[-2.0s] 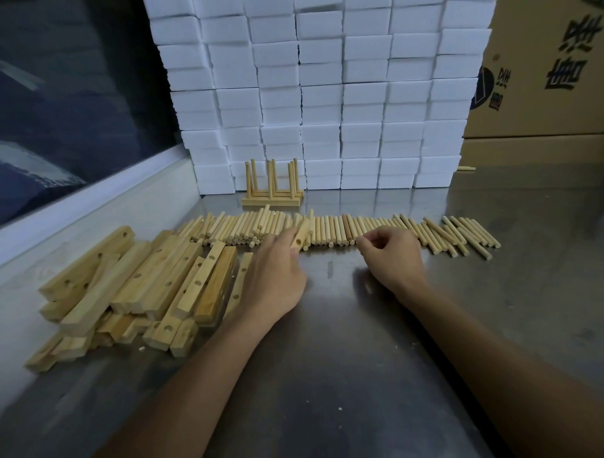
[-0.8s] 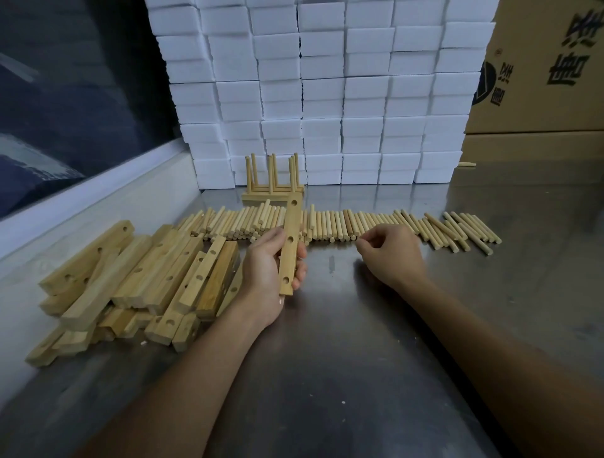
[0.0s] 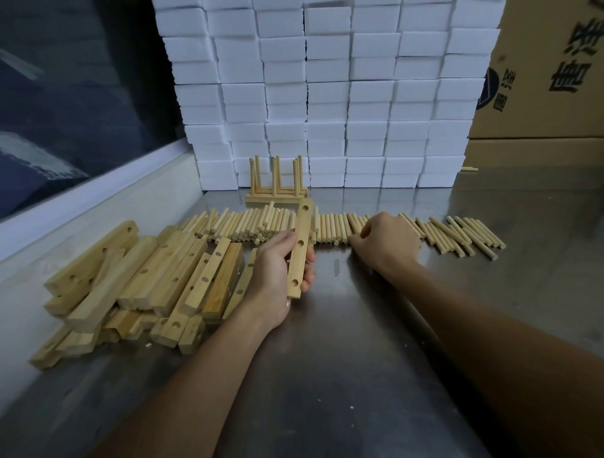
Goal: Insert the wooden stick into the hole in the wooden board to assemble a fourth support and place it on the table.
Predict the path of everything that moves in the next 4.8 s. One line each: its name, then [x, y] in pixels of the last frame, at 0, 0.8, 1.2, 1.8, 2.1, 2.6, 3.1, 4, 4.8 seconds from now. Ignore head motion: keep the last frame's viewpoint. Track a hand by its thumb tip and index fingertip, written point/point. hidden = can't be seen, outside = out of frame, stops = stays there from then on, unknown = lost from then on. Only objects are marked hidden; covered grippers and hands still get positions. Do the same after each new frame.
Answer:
wooden board with holes: [300, 247] [306, 252] [302, 254] [302, 255] [309, 255] [315, 255] [316, 254] [297, 256] [295, 254]
darker wooden stick: [354, 225] [360, 235] [343, 222] [341, 230] [353, 227] [362, 237] [365, 245] [332, 214] [325, 209]
left hand: [294, 236]/[313, 237] [302, 240]/[316, 241] [305, 243]/[319, 221] [305, 242]/[310, 223] [318, 233]/[335, 218] [323, 237]/[332, 217] [329, 237]/[330, 211] [297, 241]/[310, 239] [294, 237]/[306, 239]
right hand: [355, 233]/[363, 241] [393, 214]/[379, 226] [369, 226]/[360, 230] [360, 233]/[350, 228] [351, 227]/[352, 223] [357, 230]/[358, 253] [359, 241]/[355, 251] [363, 242]/[358, 250] [341, 234]/[354, 238]

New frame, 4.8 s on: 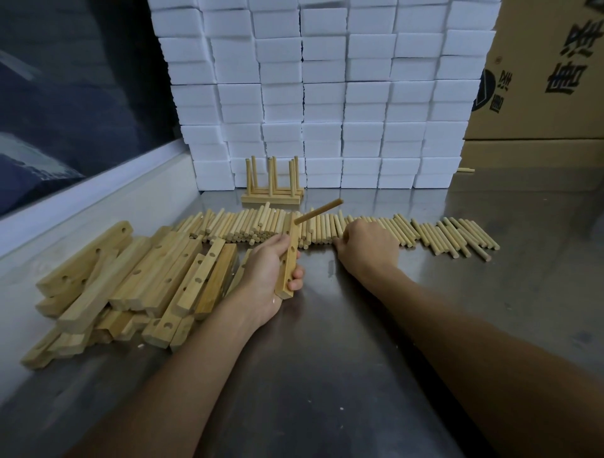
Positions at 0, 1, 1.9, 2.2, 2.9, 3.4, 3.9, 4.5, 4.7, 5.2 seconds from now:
wooden board with holes: [289, 255] [289, 257] [289, 258] [289, 258] [294, 257] [298, 258] [299, 259] stops
darker wooden stick: [318, 211] [310, 205] [312, 207] [312, 206] [331, 217] [341, 227] [338, 224] [347, 235] stops
pale wooden stick: [341, 230] [373, 251] [377, 243] [358, 236] [330, 250] [331, 258] [331, 259] [333, 263] stops
left hand: [288, 238]/[300, 241] [287, 236]/[298, 240] [287, 237]/[300, 241] [287, 237]/[300, 242] [295, 237]/[306, 236] [300, 241]/[303, 230] [299, 243]/[303, 237] [306, 243]/[300, 229] stops
right hand: [336, 235]/[349, 239] [373, 222]/[364, 227] [369, 227]/[354, 229] [360, 226]/[354, 236] [326, 248]/[322, 245] [326, 240]/[327, 269] [310, 252]/[322, 265] [321, 245]/[321, 274] [315, 250]/[319, 268] [317, 252]/[315, 269]

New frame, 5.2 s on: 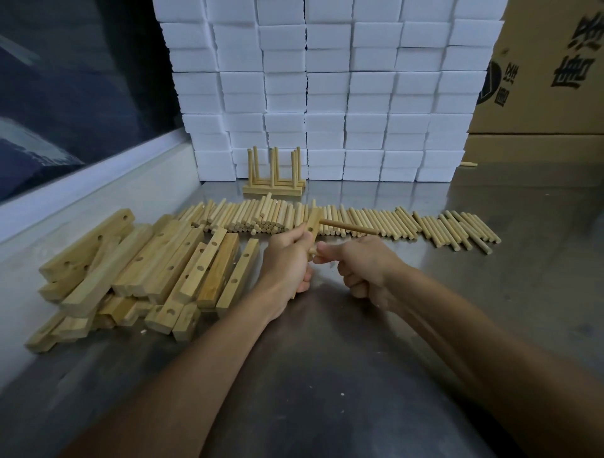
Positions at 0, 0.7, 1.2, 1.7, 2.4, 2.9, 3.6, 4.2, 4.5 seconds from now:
wooden board with holes: [304, 251] [304, 251] [299, 248] [290, 246] [293, 243] [289, 241] [291, 241] stops
darker wooden stick: [348, 227] [347, 221] [330, 199] [301, 190] [307, 188] [306, 186] [305, 187] [318, 192] [320, 192]
pale wooden stick: [336, 257] [338, 252] [326, 228] [301, 212] [307, 213] [304, 209] [310, 207] [321, 219] [321, 220]
pale wooden stick: hidden hidden hidden [361, 222] [349, 210] [342, 228] [323, 251] stops
left hand: [305, 233]/[301, 219] [306, 232]/[304, 221] [298, 231]/[313, 232] [286, 231]/[302, 236] [288, 229]/[305, 236] [287, 226]/[309, 235] [287, 222]/[304, 238] [290, 222]/[306, 248] [289, 222]/[301, 254]
right hand: [319, 242]/[316, 260] [314, 235]/[321, 262] [315, 241]/[308, 242] [362, 223]/[360, 227] [355, 215]/[355, 220] [360, 225]/[355, 227] [318, 253]/[311, 251] [311, 259]/[299, 264] [308, 254]/[314, 266]

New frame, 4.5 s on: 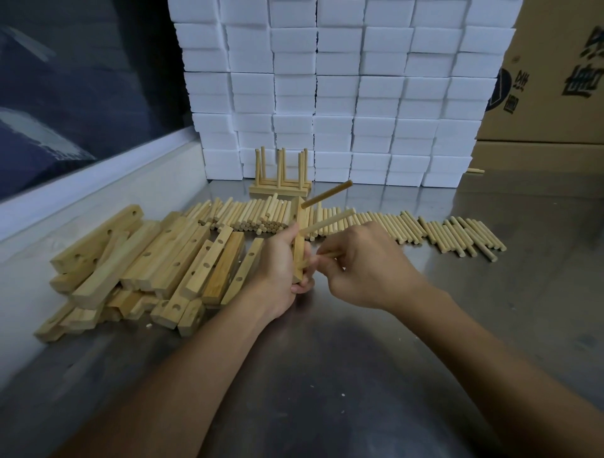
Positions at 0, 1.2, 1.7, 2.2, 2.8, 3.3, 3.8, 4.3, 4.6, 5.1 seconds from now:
wooden board with holes: [300, 241] [304, 241] [302, 241] [297, 238] [308, 234] [316, 225] [303, 186] [279, 193] stops
darker wooden stick: [327, 195] [333, 195] [332, 200] [311, 189] [301, 193] [300, 180] [279, 158] [258, 169] stops
pale wooden stick: [327, 222] [331, 222] [332, 226] [322, 211] [325, 209] [333, 194] [305, 160] [279, 171] stops
pale wooden stick: [330, 255] [331, 257] [331, 258] [337, 236] [356, 226] [368, 210] [334, 162] [300, 172] stops
left hand: [295, 223]/[306, 255] [303, 224]/[320, 246] [300, 224]/[311, 255] [295, 219]/[317, 237] [308, 229]/[311, 228] [302, 232]/[302, 230] [285, 240]/[276, 236] [288, 244]/[276, 243] [288, 243]/[276, 244] [287, 242]/[276, 238]
right hand: [313, 255]/[318, 268] [305, 252]/[310, 270] [321, 255]/[318, 267] [317, 245]/[315, 250] [336, 242]/[335, 254] [355, 238]/[355, 239] [334, 183]/[334, 183] [309, 195]/[315, 189] [301, 194]/[313, 189] [329, 195]/[323, 200]

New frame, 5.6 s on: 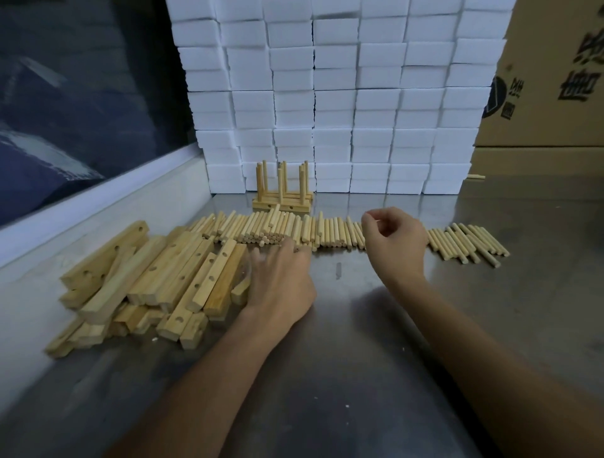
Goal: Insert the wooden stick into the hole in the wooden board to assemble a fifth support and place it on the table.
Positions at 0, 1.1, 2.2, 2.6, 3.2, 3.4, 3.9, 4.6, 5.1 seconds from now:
wooden board with holes: [257, 276] [284, 248] [289, 255] [292, 254] [296, 260] [296, 261] [301, 269] [303, 268] [309, 265]
pale wooden stick: hidden [354, 235] [367, 236] [360, 252] [331, 237] [335, 234] [346, 244] [350, 253] [353, 250]
left hand: [301, 265]/[307, 251] [291, 238]/[292, 236] [293, 234]/[295, 243] [297, 232]/[296, 245] [306, 242]/[302, 222] [309, 245]/[305, 230] [316, 252]/[313, 240] [320, 254]/[323, 243] [323, 253]/[326, 241]
right hand: [369, 217]/[363, 218] [341, 240]/[361, 244] [391, 233]/[377, 233] [374, 224]/[364, 230] [347, 242]/[343, 237] [350, 240]/[346, 235] [341, 246]/[341, 241] [341, 252]/[339, 250] [345, 243]/[337, 255]

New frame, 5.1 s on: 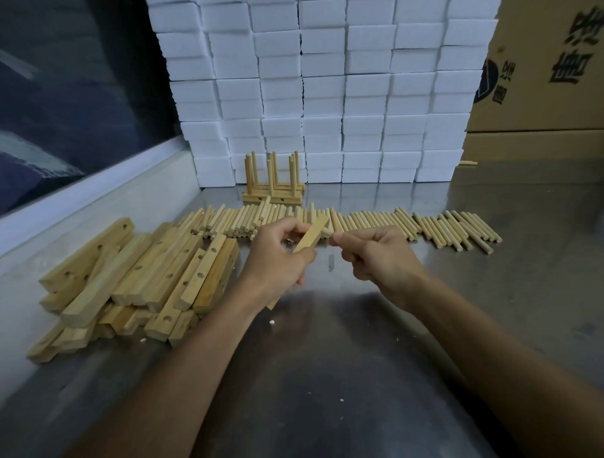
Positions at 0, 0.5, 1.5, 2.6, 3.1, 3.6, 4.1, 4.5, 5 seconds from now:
wooden board with holes: [297, 260] [306, 270] [281, 264] [282, 264] [281, 265] [283, 265] [286, 264] [292, 266] [295, 268]
pale wooden stick: [344, 242] [348, 239] [302, 210] [302, 209] [304, 210] [305, 211] [309, 210] [322, 214] [322, 217]
pale wooden stick: hidden hidden [321, 226] [339, 227] [348, 233] [382, 231] [337, 242] [327, 257] [326, 255]
left hand: [314, 246]/[317, 233] [324, 251]/[319, 240] [283, 234]/[294, 243] [284, 235]/[294, 244] [284, 235]/[294, 243] [285, 235]/[294, 243] [287, 233]/[297, 241] [294, 234]/[300, 237] [288, 241]/[295, 240]
right hand: [336, 235]/[329, 247] [336, 235]/[332, 239] [314, 208]/[327, 218] [360, 238]/[357, 233] [373, 219]/[365, 224] [376, 218]/[364, 221] [333, 235]/[320, 225] [315, 255]/[306, 248] [305, 249]/[302, 254]

